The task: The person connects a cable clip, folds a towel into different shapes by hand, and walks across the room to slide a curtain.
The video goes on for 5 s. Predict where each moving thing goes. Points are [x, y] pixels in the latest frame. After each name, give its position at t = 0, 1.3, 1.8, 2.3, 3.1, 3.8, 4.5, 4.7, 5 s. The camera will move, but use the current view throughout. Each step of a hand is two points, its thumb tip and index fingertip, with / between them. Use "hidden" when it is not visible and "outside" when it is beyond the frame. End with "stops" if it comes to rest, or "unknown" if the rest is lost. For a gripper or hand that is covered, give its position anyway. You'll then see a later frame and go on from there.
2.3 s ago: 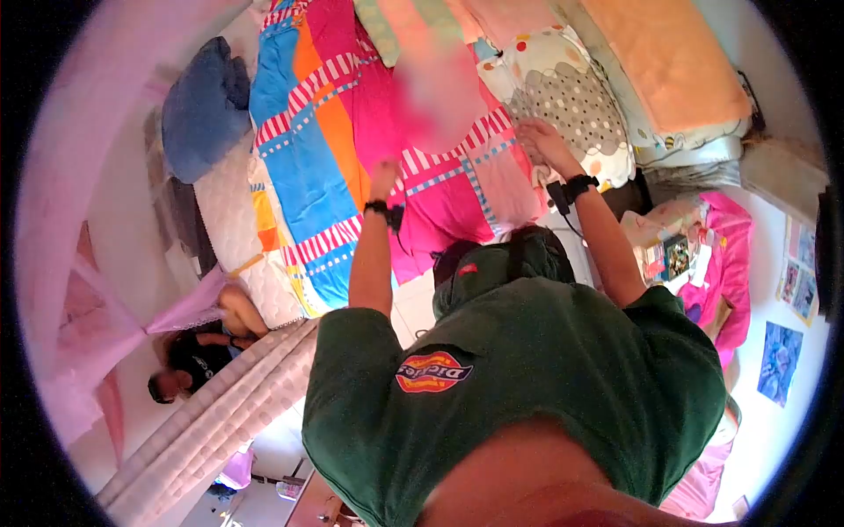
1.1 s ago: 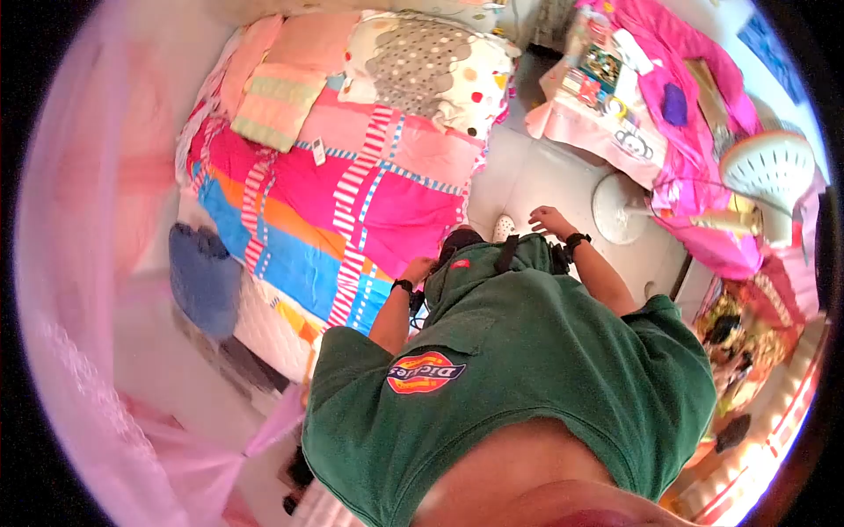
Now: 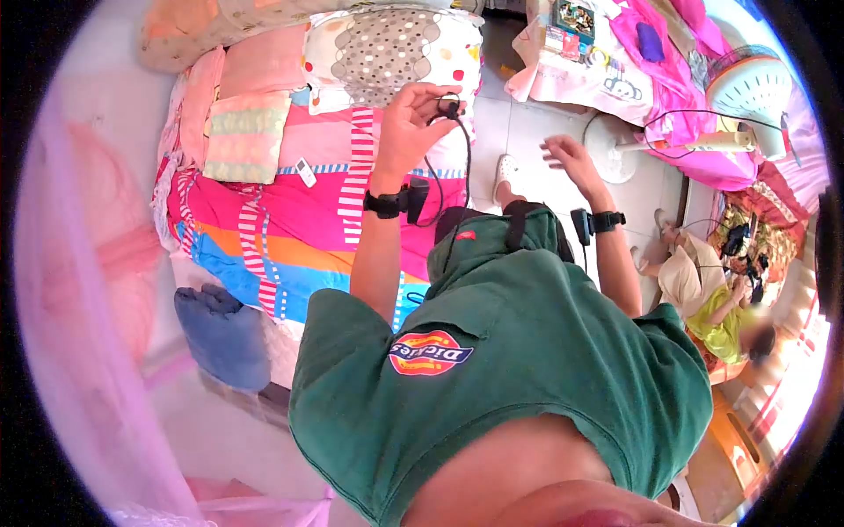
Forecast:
black cable with strap clip: [448, 109] [550, 30] [572, 35] [580, 40] [578, 47] [575, 60] [572, 56] [565, 53] [563, 49]
left hand: [455, 121]/[445, 95] [540, 37]/[536, 21] [566, 45]/[565, 29] [569, 55]/[567, 40] [574, 46]/[571, 38] [572, 62]/[572, 54] [567, 69]/[567, 59] [566, 71]/[564, 61] [560, 60]/[559, 52]
right hand: [553, 146]/[547, 143] [574, 22]/[564, 26] [595, 22]/[591, 29] [621, 24]/[615, 26] [585, 65]/[587, 47] [578, 71]/[572, 70] [576, 52]/[562, 46] [569, 50]/[558, 41] [570, 42]/[561, 38]

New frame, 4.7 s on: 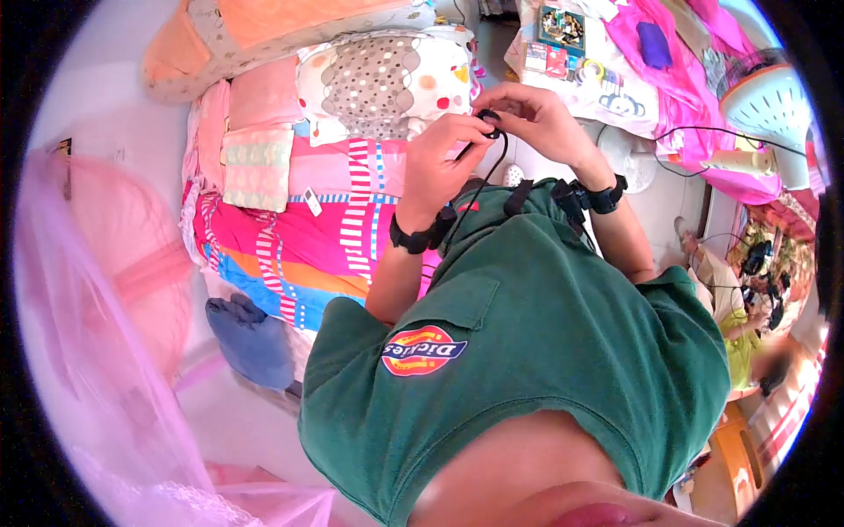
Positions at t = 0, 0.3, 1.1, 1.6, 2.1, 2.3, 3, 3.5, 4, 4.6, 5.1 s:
black cable with strap clip: [489, 124] [486, 119] [480, 109] [489, 107] [493, 108] [497, 111] [501, 117] [506, 122] [508, 131] [510, 137] [406, 207]
left hand: [490, 147]/[483, 139] [483, 134]/[476, 129] [480, 119]/[469, 118] [485, 117]/[478, 111] [489, 124]/[482, 115] [494, 128]/[486, 117] [490, 130]/[477, 117] [492, 131]/[484, 124] [498, 144]/[489, 135] [502, 154]/[496, 142] [405, 213]/[400, 205]
right hand: [496, 117]/[481, 108] [496, 107]/[488, 101] [503, 111]/[491, 99] [509, 118]/[501, 101] [505, 118]/[502, 93] [506, 124]/[499, 94] [507, 134]/[501, 105] [513, 136]/[507, 113] [520, 126]/[513, 122] [518, 123]/[508, 123] [495, 127]/[487, 116]

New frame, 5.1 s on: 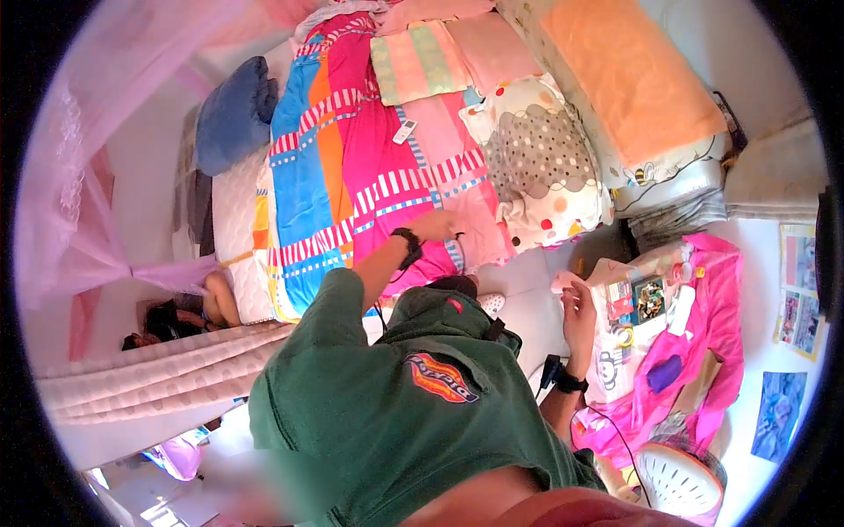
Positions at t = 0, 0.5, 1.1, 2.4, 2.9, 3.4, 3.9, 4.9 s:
orange towel: [630, 76] [630, 76] [630, 76] [630, 76] [630, 76] [630, 76] [623, 54] [488, 89]
left hand: [452, 239]/[457, 231] [396, 238]/[397, 233] [366, 267]/[367, 265] [378, 238]/[380, 237] [432, 209]/[431, 211] [449, 205]/[443, 207] [469, 198]/[463, 199] [394, 108]/[393, 99]
right hand: [569, 294]/[574, 283] [536, 283]/[541, 276] [464, 338]/[470, 339] [612, 206]/[607, 206] [720, 137]/[722, 140] [715, 130]/[723, 145] [698, 65]/[699, 68] outside

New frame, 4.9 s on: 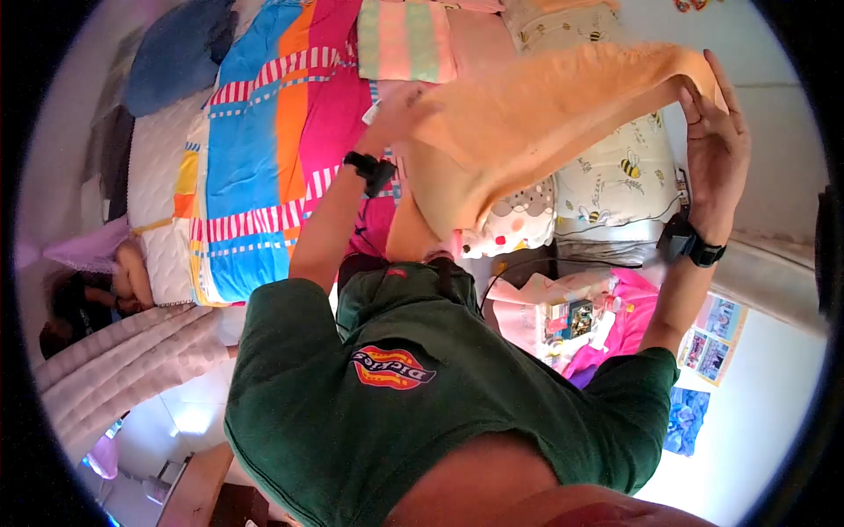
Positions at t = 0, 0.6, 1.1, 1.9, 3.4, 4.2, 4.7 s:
orange towel: [527, 125] [563, 120] [531, 168] [496, 55] [435, 200] [419, 214] [414, 211]
left hand: [442, 115]/[438, 100] [438, 162]/[436, 131] [414, 181]/[398, 168] outside [420, 204]/[429, 204] [427, 205]/[438, 199] [421, 209]/[422, 193]
right hand: [710, 99]/[703, 63] [692, 148]/[702, 112] [699, 177]/[689, 160] [696, 65]/[678, 57] [468, 220]/[467, 210] [469, 205]/[452, 187] [448, 208]/[434, 187]

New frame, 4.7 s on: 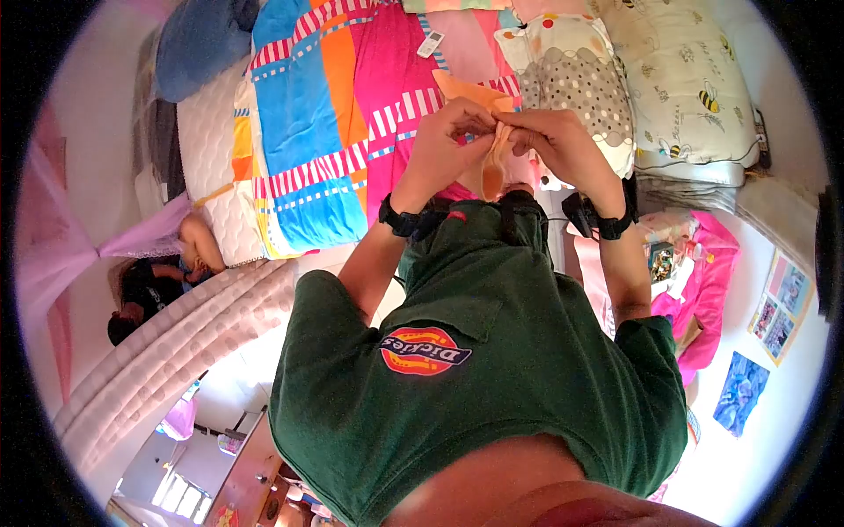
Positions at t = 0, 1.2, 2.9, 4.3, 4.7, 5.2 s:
orange towel: [485, 142] [520, 91] [576, 39] hidden [549, 44] [502, 137]
left hand: [491, 140]/[490, 122] [424, 63]/[420, 49] unknown
right hand: [521, 137]/[503, 114] [619, 80]/[612, 67] [752, 31]/[749, 25] unknown

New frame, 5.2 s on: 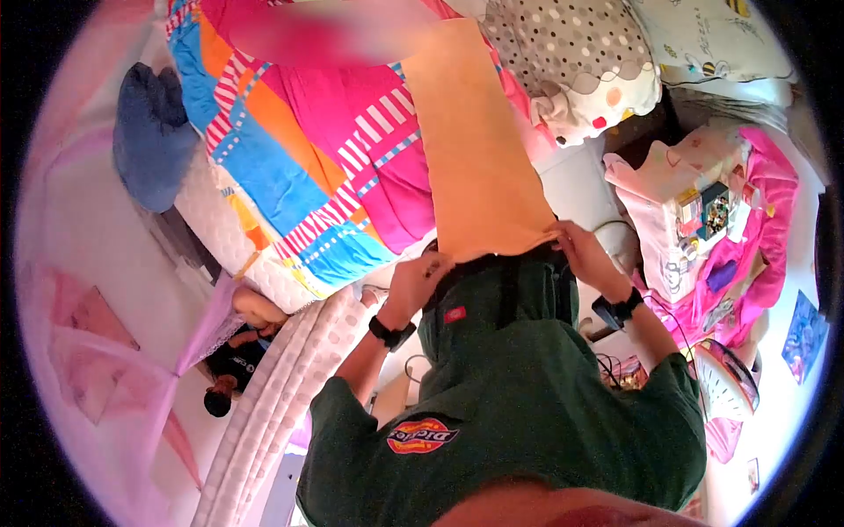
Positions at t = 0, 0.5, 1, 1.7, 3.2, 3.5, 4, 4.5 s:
orange towel: [475, 152] [457, 104] [448, 71] [451, 81] [481, 99] [485, 104] [485, 99] [486, 92]
left hand: [450, 267]/[446, 261] [432, 193]/[429, 191] [397, 36]/[381, 31] [417, 73]/[418, 78] [444, 99]/[435, 103] [449, 113]/[443, 116] [445, 94]/[441, 98] [467, 82]/[450, 62]
right hand: [565, 235]/[555, 228] [539, 153]/[534, 149] [488, 22]/[495, 13] [486, 72]/[493, 77] [516, 92]/[521, 94] [525, 106]/[528, 100] [524, 80]/[527, 77] [503, 75]/[505, 56]

